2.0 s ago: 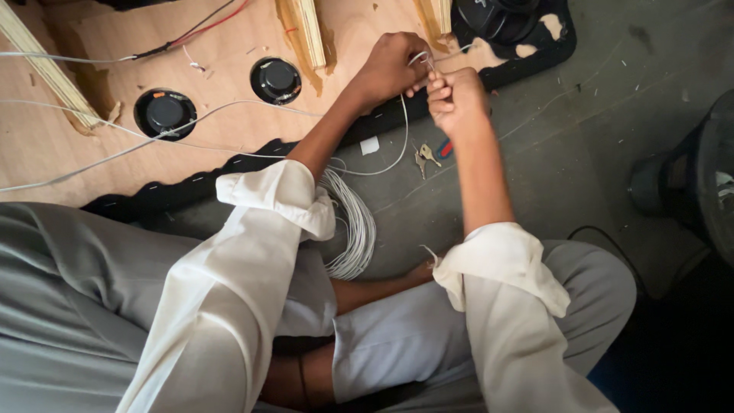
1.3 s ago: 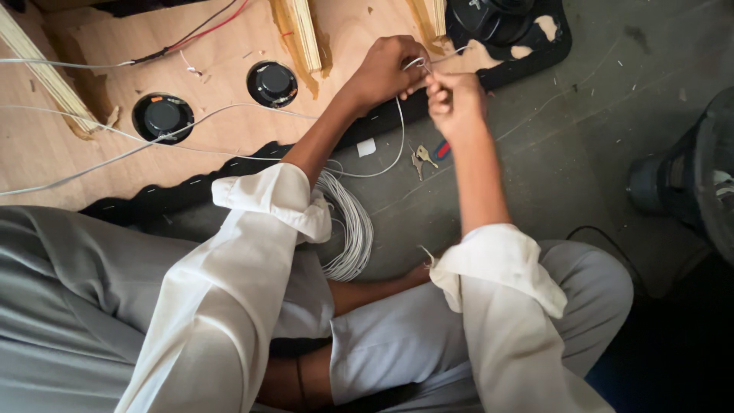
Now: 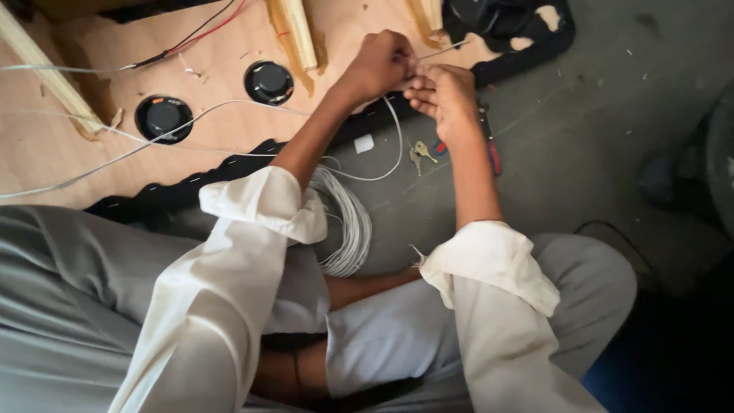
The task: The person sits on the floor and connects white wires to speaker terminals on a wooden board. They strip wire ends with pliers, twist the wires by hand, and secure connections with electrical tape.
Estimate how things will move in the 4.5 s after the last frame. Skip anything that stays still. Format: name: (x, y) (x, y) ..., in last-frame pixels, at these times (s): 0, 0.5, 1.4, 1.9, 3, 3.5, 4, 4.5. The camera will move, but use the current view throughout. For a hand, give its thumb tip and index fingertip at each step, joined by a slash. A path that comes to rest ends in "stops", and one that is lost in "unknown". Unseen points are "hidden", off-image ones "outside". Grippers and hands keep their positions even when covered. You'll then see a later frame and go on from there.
black electrical tape roll: hidden (482, 173) (482, 173) hidden (422, 153) (412, 146) (415, 152) (418, 149)
white wire leading from coil: (398, 122) (406, 126) (400, 126) (400, 134) (418, 148) stops
long white speaker wire: (235, 101) (249, 103) (243, 108) (237, 107) (242, 115) stops
left hand: (406, 68)/(408, 61) (409, 65)/(403, 71) (408, 63)/(398, 64) (404, 62)/(399, 59) (412, 142)/(408, 131) (388, 111)/(388, 116) (412, 137)/(415, 130) (393, 143)/(394, 123)
right hand: (432, 72)/(424, 74) (419, 65)/(417, 68) (414, 68)/(418, 66) (441, 77)/(439, 58) (427, 152)/(431, 148) (404, 165)/(422, 131) (431, 154)/(423, 132) (424, 158)/(430, 130)

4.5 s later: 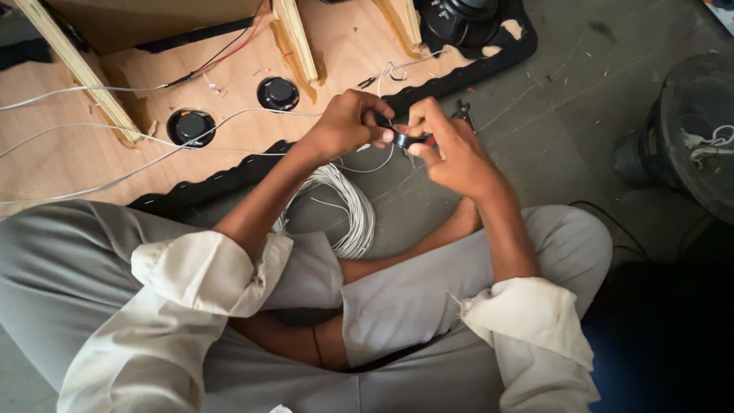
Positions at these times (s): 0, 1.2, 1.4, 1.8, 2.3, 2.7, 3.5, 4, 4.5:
black electrical tape roll: (407, 138) (411, 137) (399, 135) (414, 133) (432, 131) (449, 134) (455, 142) (459, 147) (459, 147)
white wire leading from coil: (380, 86) (380, 86) (380, 86) (380, 86) (380, 86) (380, 86) (380, 86) (380, 86) (419, 92)
strip of black tape: hidden hidden hidden hidden hidden hidden (390, 120) (455, 45) (416, 58)
left hand: (386, 138)/(386, 122) (389, 141)/(388, 82) (409, 160)/(405, 134) (402, 152)/(399, 142) (405, 154)/(403, 145) (436, 144)/(433, 139) (376, 97)/(399, 109) (379, 43)/(378, 26) (400, 67)/(401, 70)
right hand: (413, 145)/(415, 119) (415, 136)/(416, 134) (408, 139)/(412, 139) (414, 142)/(411, 145) (429, 121)/(427, 123) (448, 134)/(458, 116) (388, 120)/(391, 119) (451, 55)/(451, 51) (416, 62)/(419, 54)

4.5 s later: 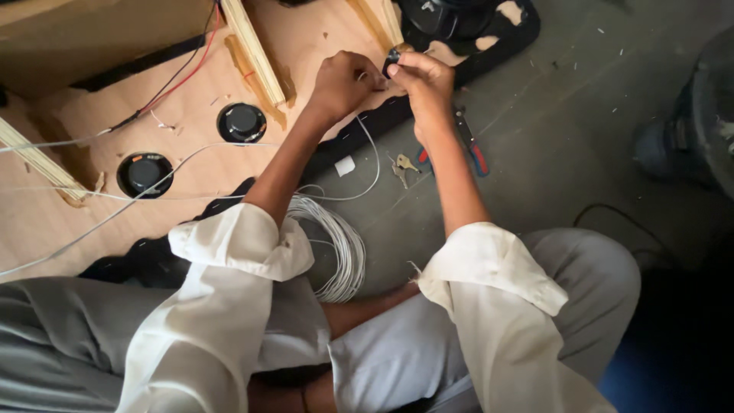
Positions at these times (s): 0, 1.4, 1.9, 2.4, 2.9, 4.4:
strip of black tape: (391, 63) (380, 76) (376, 83) (390, 76) (388, 70) (381, 86)
left hand: (375, 76)/(377, 77) (372, 80)/(370, 72) (365, 71)/(358, 78) (375, 77)/(380, 72) (379, 71)/(375, 74) (371, 73)/(370, 85)
right hand: (391, 67)/(394, 58) (388, 77)/(385, 73) (377, 87)/(385, 75) (400, 66)/(399, 71) (407, 69)/(399, 42) (376, 93)/(385, 75)

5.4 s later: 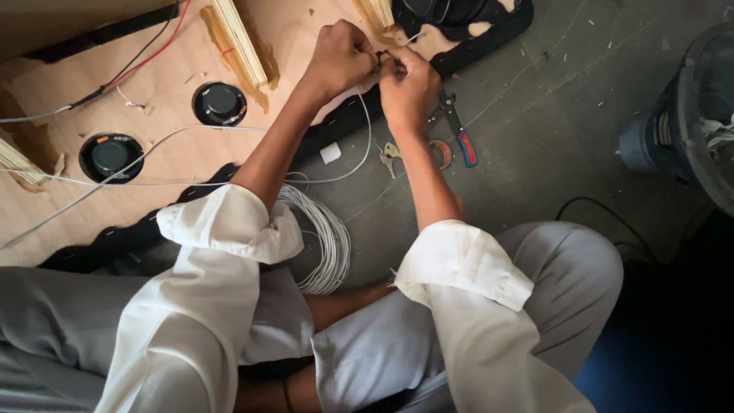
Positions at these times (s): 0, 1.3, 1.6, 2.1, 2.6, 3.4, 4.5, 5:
strip of black tape: (382, 57) hidden hidden hidden (377, 64) hidden (370, 67) (378, 61)
left hand: (370, 51)/(360, 50) (362, 62)/(360, 56) (367, 70)/(355, 60) (360, 59)/(361, 58) (374, 61)/(361, 66) (374, 63)/(363, 52) (364, 59)/(358, 71) (368, 60)/(368, 59)
right hand: (391, 57)/(389, 44) (379, 74)/(387, 52) (373, 76)/(379, 55) (378, 64)/(382, 64) (386, 54)/(381, 50) (381, 65)/(377, 62) (372, 68)/(385, 66) (389, 53)/(391, 51)

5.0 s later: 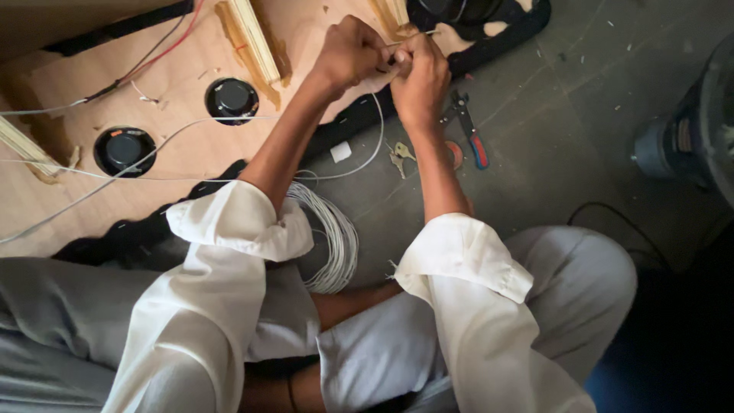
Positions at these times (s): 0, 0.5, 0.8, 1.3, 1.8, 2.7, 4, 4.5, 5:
left hand: (380, 57)/(380, 56) (376, 45)/(368, 56) (376, 49)/(363, 36) (379, 61)/(368, 51) (374, 50)/(373, 47) (373, 49)/(369, 53) (379, 49)/(370, 51) (368, 50)/(367, 49) (374, 50)/(367, 55)
right hand: (402, 52)/(404, 49) (392, 66)/(389, 48) (386, 63)/(386, 60) (392, 70)/(390, 48) (385, 66)/(392, 56) (391, 69)/(393, 65) (394, 60)/(394, 54) (389, 62)/(387, 59) (376, 69)/(386, 60)

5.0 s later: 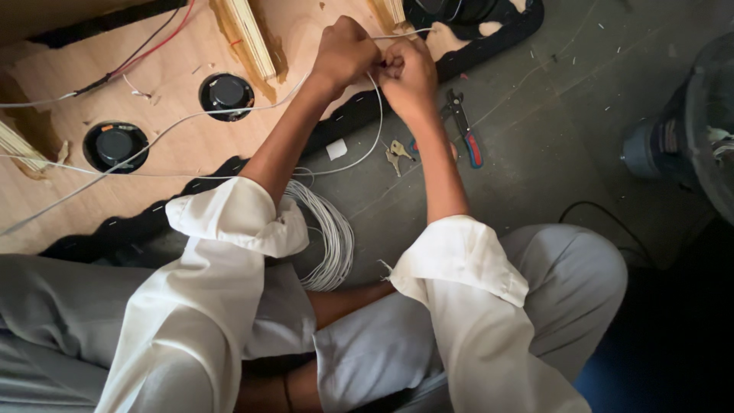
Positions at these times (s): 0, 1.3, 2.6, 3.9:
right hand: (376, 68)/(386, 59) (398, 59)/(405, 30) (414, 58)/(416, 41) (393, 71)/(389, 69)

